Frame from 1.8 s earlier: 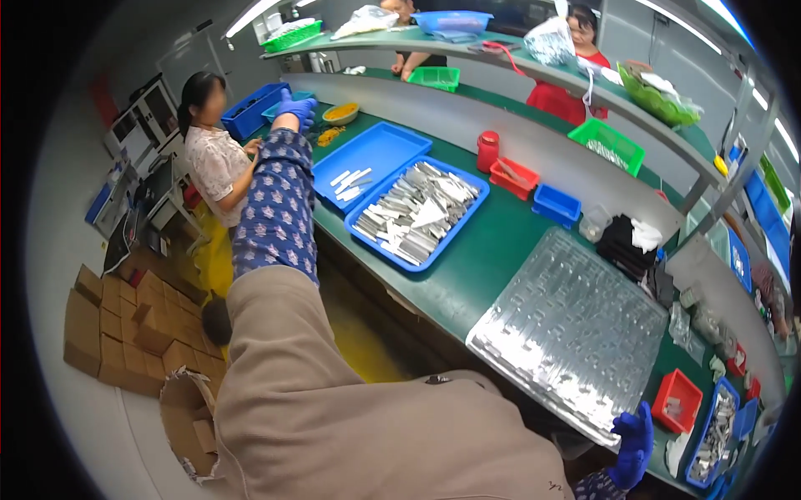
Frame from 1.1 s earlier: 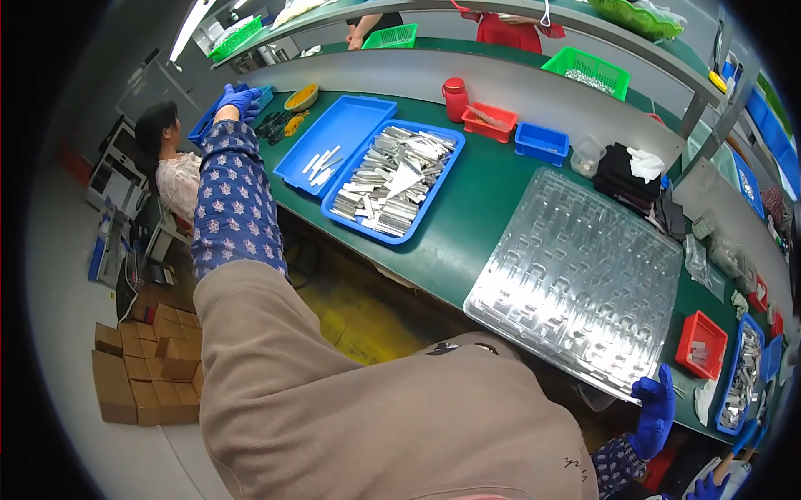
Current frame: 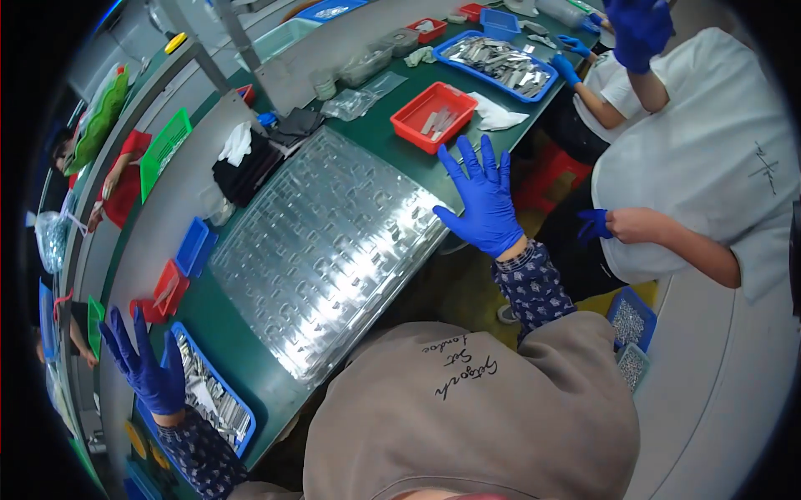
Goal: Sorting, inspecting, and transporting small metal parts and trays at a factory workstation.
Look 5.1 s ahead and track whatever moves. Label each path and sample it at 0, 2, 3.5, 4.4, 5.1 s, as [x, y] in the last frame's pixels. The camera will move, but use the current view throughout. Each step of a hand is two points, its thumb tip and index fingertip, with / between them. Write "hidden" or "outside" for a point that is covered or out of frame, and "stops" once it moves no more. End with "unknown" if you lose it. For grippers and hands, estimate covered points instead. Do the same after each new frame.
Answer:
red plastic stool: hidden hidden hidden [445, 393] [493, 395]
left hand: [155, 336]/[132, 310] [197, 368]/[149, 368] [232, 460]/[226, 457] [229, 461]/[221, 461] [311, 397]/[310, 361]
right hand: [446, 203]/[448, 150] [596, 136]/[599, 153] [408, 367]/[407, 367] [442, 369]/[443, 368] [545, 341]/[532, 333]

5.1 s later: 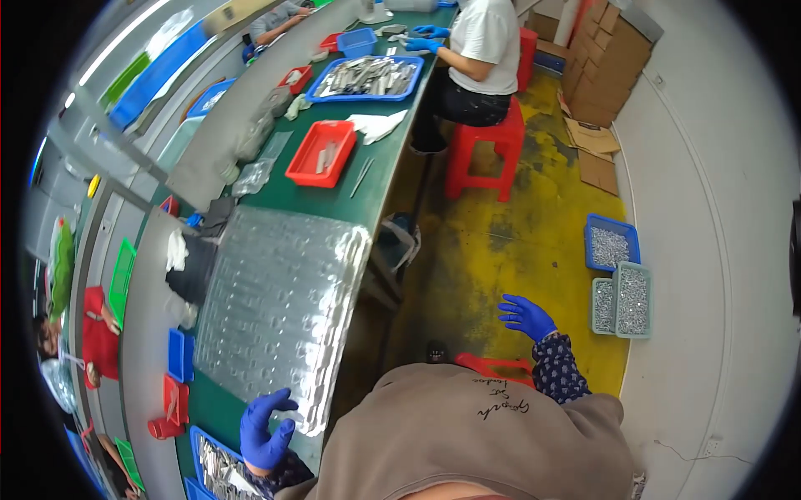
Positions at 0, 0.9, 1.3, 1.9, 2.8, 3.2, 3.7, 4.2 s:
gray sanding sponge block: hidden hidden hidden hidden [432, 0] [400, 22] [389, 24] outside
left hand: [295, 425]/[283, 394] [555, 134]/[555, 131] [587, 113]/[583, 111] [561, 64]/[555, 63] [507, 48]/[499, 53] [501, 58]/[495, 66] [500, 52]/[499, 60] [496, 48]/[496, 56]
right hand: [519, 298]/[505, 296] [604, 187]/[598, 183] [628, 152]/[622, 152] [586, 60]/[578, 61] [467, 13]/[454, 8] [397, 30]/[389, 26] [386, 32]/[375, 28] outside

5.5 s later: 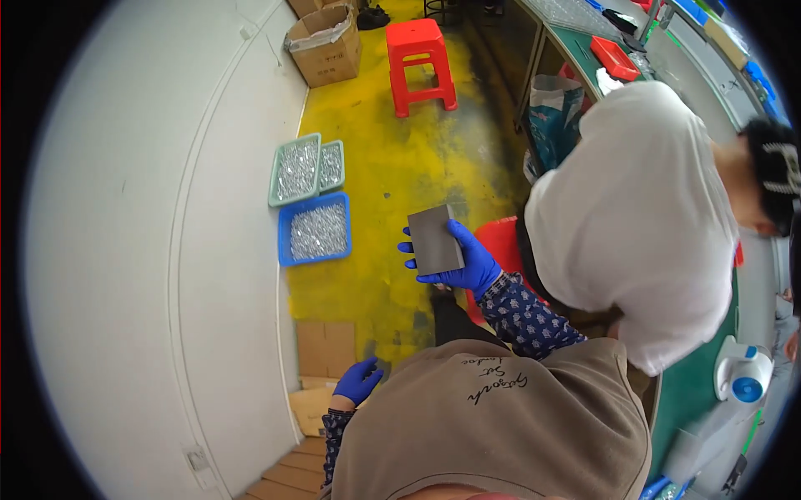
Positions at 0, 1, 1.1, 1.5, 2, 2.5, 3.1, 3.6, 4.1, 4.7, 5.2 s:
gray sanding sponge block: [436, 240] [499, 8] [513, 7] outside outside outside outside outside outside outside outside
red plastic stool: [419, 62] [419, 62] [419, 62] [418, 58] [417, 71] [429, 55] [445, 34] [460, 3] outside stops
left hand: [380, 375]/[374, 363] [367, 97]/[370, 95] [389, 70]/[389, 72] [420, 48]/[413, 53] [414, 52]/[410, 59] [424, 38]/[421, 43] [443, 25]/[440, 30] outside outside stops
right hand: [454, 223]/[415, 233] [514, 9]/[499, 18] [530, 8]/[518, 18] outside outside outside outside outside outside outside outside

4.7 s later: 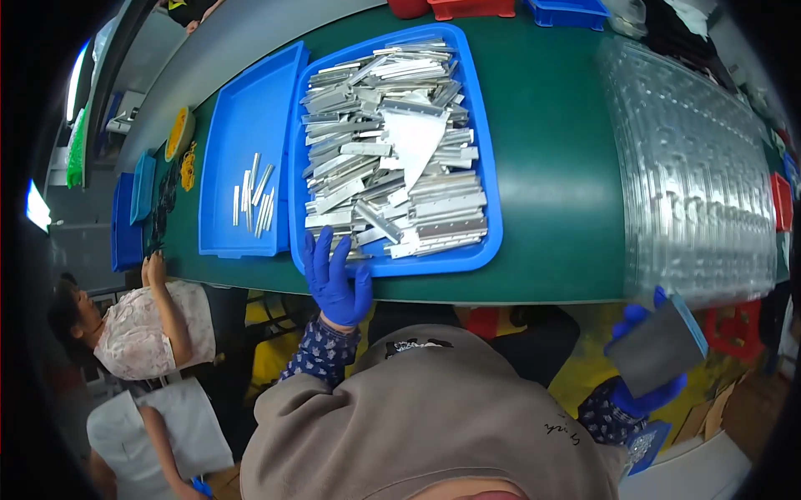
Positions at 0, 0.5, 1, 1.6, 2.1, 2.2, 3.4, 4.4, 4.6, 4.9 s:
gray sanding sponge block: [656, 346] [557, 209] stops
red plastic stool: [482, 321] [482, 321] [482, 321] [429, 316] hidden hidden [449, 342] stops
left hand: [361, 267]/[349, 239] [336, 257]/[314, 239] [333, 255]/[318, 238] [317, 263]/[306, 240] [325, 287]/[323, 269] [327, 283]/[322, 264] [321, 267]/[316, 248] [329, 285]/[327, 277] [332, 262]/[330, 246] [328, 244]/[327, 226]
right hand: [688, 362]/[658, 288] [555, 231]/[595, 189] [444, 318]/[441, 311] [432, 312]/[436, 308] [442, 294]/[437, 299] [439, 282]/[433, 287] [558, 328]/[553, 299] [510, 283]/[502, 268] [509, 276]/[503, 268] [489, 261]/[491, 258]

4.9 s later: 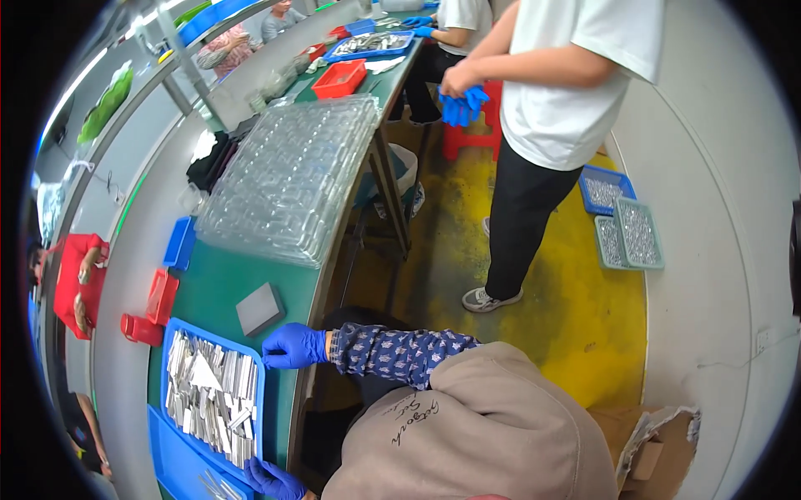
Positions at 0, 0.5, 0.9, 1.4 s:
right hand: [268, 364]/[274, 363] [271, 365]/[273, 362] [275, 365]/[275, 364] [280, 359]/[261, 352]

